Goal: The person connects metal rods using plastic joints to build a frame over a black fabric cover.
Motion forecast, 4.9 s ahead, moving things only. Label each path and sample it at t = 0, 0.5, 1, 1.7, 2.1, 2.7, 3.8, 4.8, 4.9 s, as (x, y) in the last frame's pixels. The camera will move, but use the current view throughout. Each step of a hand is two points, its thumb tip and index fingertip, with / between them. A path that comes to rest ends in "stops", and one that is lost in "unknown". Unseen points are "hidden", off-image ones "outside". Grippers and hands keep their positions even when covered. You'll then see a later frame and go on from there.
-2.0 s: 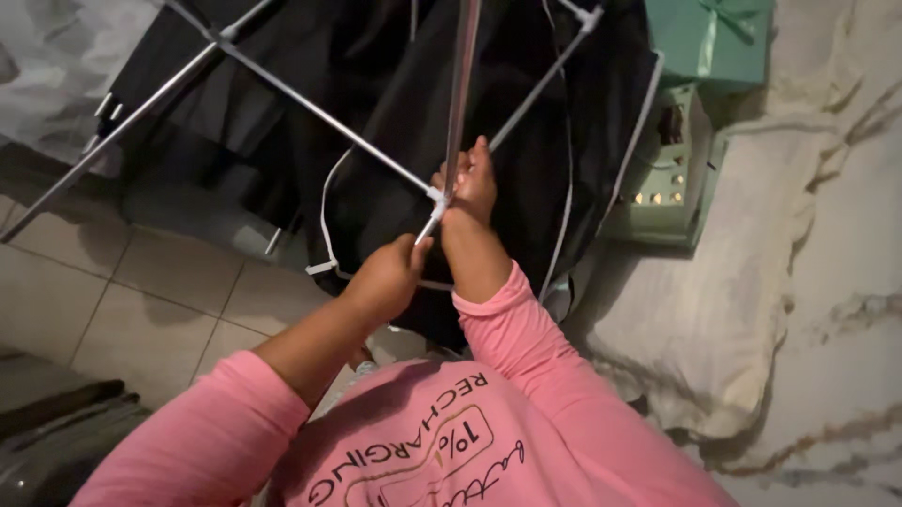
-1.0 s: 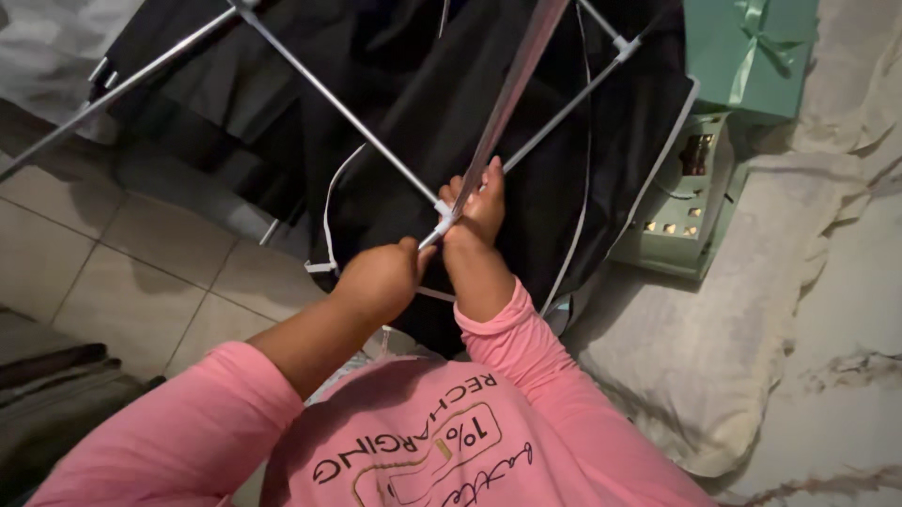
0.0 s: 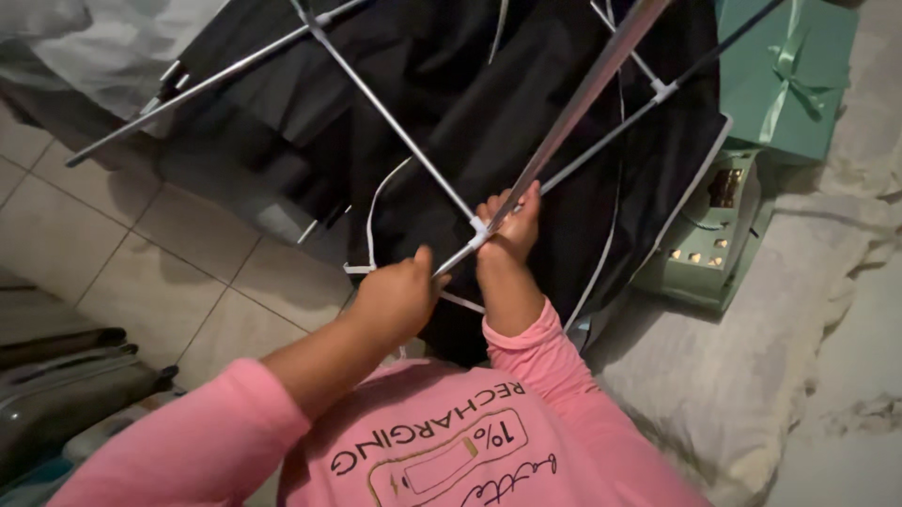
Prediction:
metal rod frame: (402, 135) (411, 129) (408, 134) (417, 136) (402, 115) (375, 107) (315, 84) stops
left hand: (443, 281)/(420, 270) (463, 255)/(443, 258) (470, 251)/(448, 262) (471, 254)/(446, 257) (344, 325)/(337, 316) (197, 397)/(190, 379) outside outside outside
right hand: (539, 180)/(521, 204) (535, 175)/(514, 192) (532, 175)/(515, 192) (534, 180)/(518, 195) (523, 159)/(509, 171) (506, 198)/(514, 203) outside outside outside

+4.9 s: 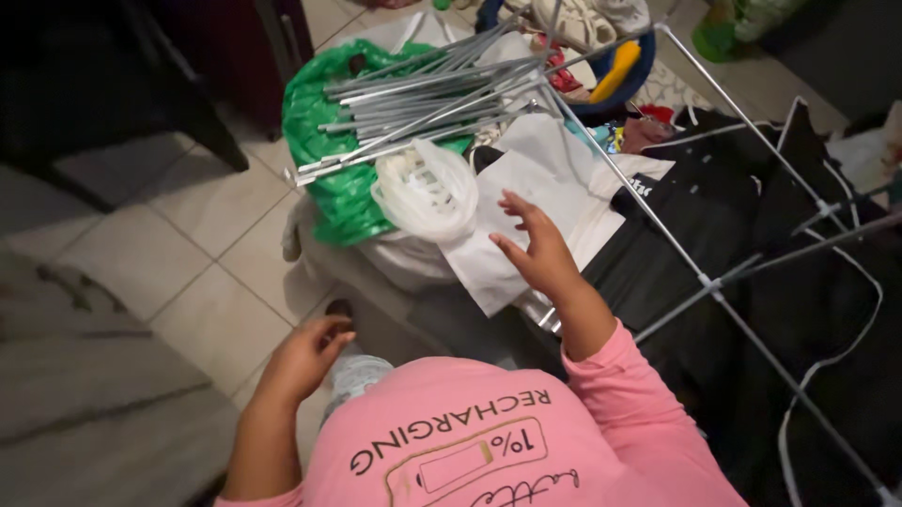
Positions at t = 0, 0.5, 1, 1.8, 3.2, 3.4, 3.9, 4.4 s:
metal rod frame: (709, 284) (709, 284) (709, 284) (709, 284) (666, 228) (672, 230) (678, 243) (665, 240)
white plastic bag of joints: (426, 190) (442, 209) (465, 207) (461, 195) stops
left hand: (350, 336)/(346, 320) (412, 205)/(418, 181) (463, 197)/(466, 176) (408, 148)/(410, 135) (421, 162)/(417, 149) (421, 161)/(418, 145) (425, 166)/(418, 163) (418, 196)/(414, 210)
right hand: (493, 240)/(506, 190) (416, 252)/(416, 229) (430, 255)/(433, 231) (509, 288)/(513, 277) (519, 275)/(549, 256) (611, 315)/(646, 308) (695, 395)/(695, 399) (705, 393)/(707, 398)

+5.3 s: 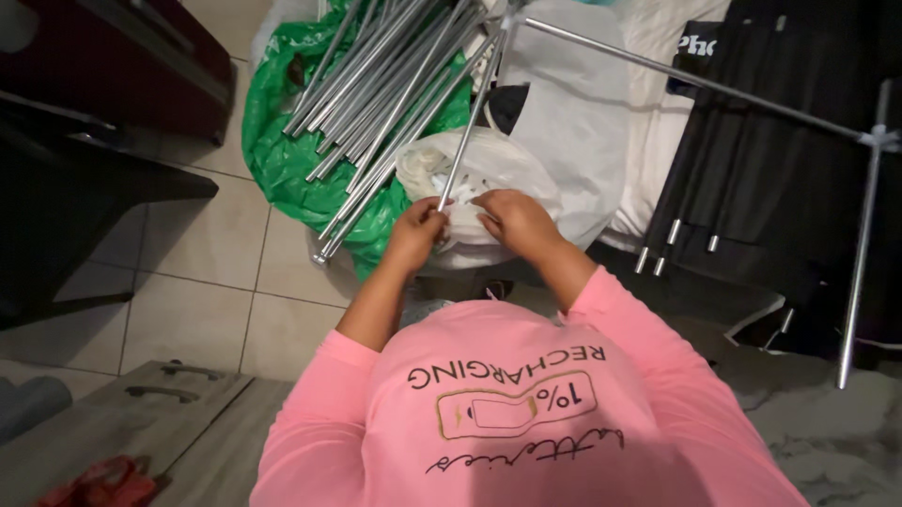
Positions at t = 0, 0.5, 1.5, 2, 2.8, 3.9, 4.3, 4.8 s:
metal rod frame: (691, 79) (691, 77) (695, 66) (689, 52) (687, 58) (684, 67) (684, 64) (696, 60)
white plastic joint: hidden hidden (489, 202) (447, 240) (433, 254) stops
left hand: (444, 214)/(450, 203) (453, 218)/(447, 211) (443, 202)/(453, 194) (437, 189)/(460, 195) stops
right hand: (482, 222)/(476, 209) (479, 223)/(473, 209) (492, 207)/(493, 192) (459, 247)/(455, 229) (444, 265)/(444, 242) (445, 269)/(444, 249) (444, 271)/(447, 251) (446, 267)/(451, 246)

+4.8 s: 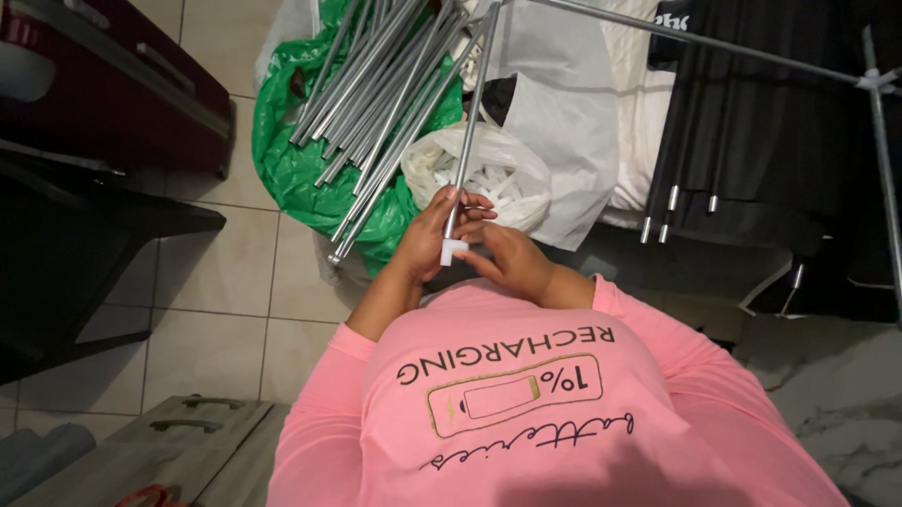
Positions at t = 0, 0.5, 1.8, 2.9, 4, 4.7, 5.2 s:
metal rod frame: (691, 38) (687, 37) (690, 35) (692, 38) (696, 45) (723, 29) (727, 33)
white plastic joint: (452, 249) (451, 249) (457, 242) (453, 246) (452, 248) (493, 240) (493, 234)
left hand: (450, 190)/(472, 197) (450, 190)/(472, 198) (456, 187)/(475, 199) (458, 192)/(476, 204) (459, 196)/(470, 206) (470, 220)/(502, 233) (511, 232)/(498, 248)
right hand: (463, 260)/(466, 239) (463, 262)/(465, 242) (464, 251)/(460, 237) (465, 253)/(468, 244) (474, 243)/(474, 240) (505, 112)/(499, 131) (506, 114)/(502, 128)

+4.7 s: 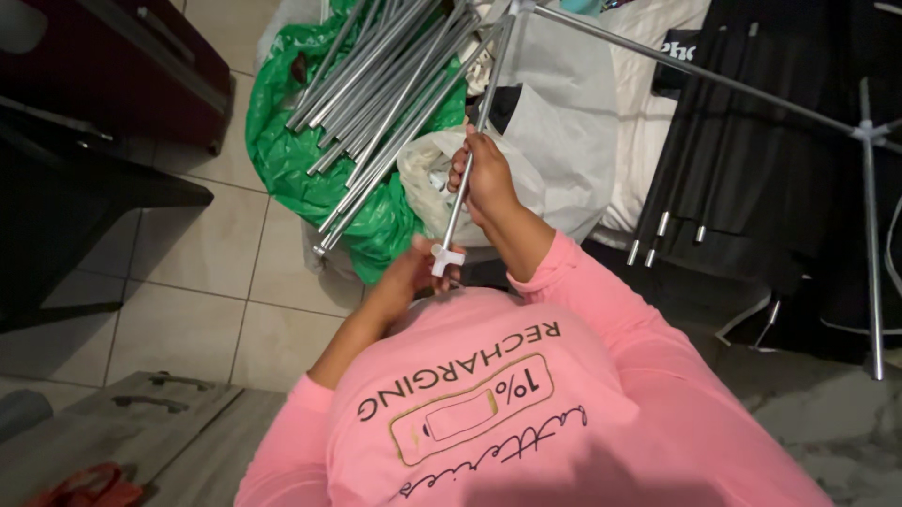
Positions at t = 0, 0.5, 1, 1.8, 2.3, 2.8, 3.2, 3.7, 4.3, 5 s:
white plastic joint: (445, 259) (447, 253) (452, 245) (452, 245) (457, 252) (452, 247) (452, 251) (456, 246) (436, 229) (449, 245)
left hand: (421, 237)/(456, 252) (464, 253)/(452, 267) (470, 244)/(461, 260) (468, 243)/(463, 263) (484, 262)/(462, 259) (474, 236)/(460, 263) (476, 237)/(463, 265) (478, 235)/(467, 263) (449, 224)/(442, 227) (464, 235)/(453, 239)
right hand: (472, 129)/(465, 148) (473, 130)/(469, 144) (478, 136)/(472, 148) (484, 131)/(477, 148) (486, 131)/(480, 151) (485, 134)/(479, 153) (480, 139)/(476, 156) (483, 138)/(477, 155) (497, 193)/(494, 174) (466, 172)/(465, 191)

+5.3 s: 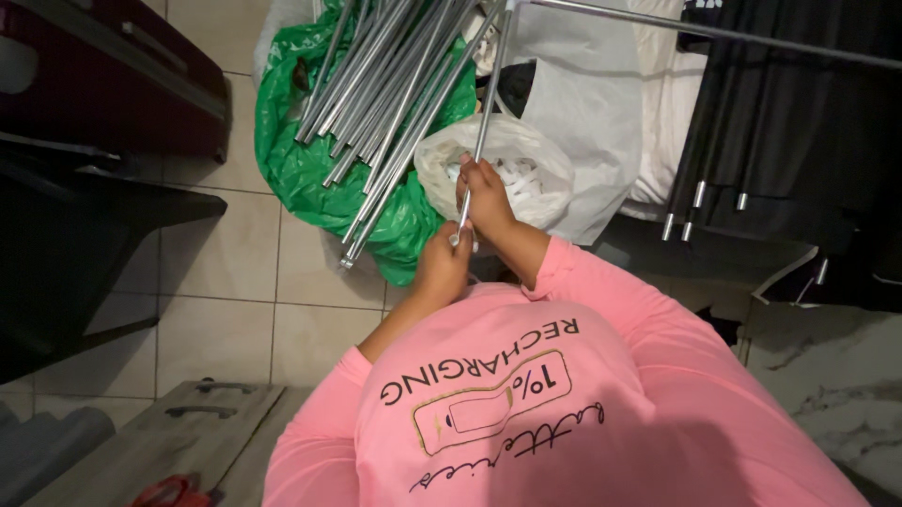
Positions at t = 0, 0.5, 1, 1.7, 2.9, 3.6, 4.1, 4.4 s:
metal rod frame: (698, 31) (697, 34) (708, 47) (694, 42) (703, 48) (703, 48) (712, 44) (715, 35)
white plastic joint: (455, 239) (452, 242) (448, 236) (435, 231) (444, 245) stops
white plastic joint: hidden hidden hidden hidden (519, 185) (687, 256) (831, 317) (832, 335)
left hand: (468, 228)/(466, 235) (467, 231)/(464, 238) (470, 228)/(460, 232) (454, 227)/(443, 222) (455, 224)/(435, 200) (688, 266)/(694, 251) (834, 332)/(842, 312) (833, 343)/(836, 327)
right hand: (466, 159)/(465, 178) (472, 159)/(464, 178) (502, 181)/(502, 158) (514, 192)/(511, 172) (520, 181)/(521, 175) outside outside outside

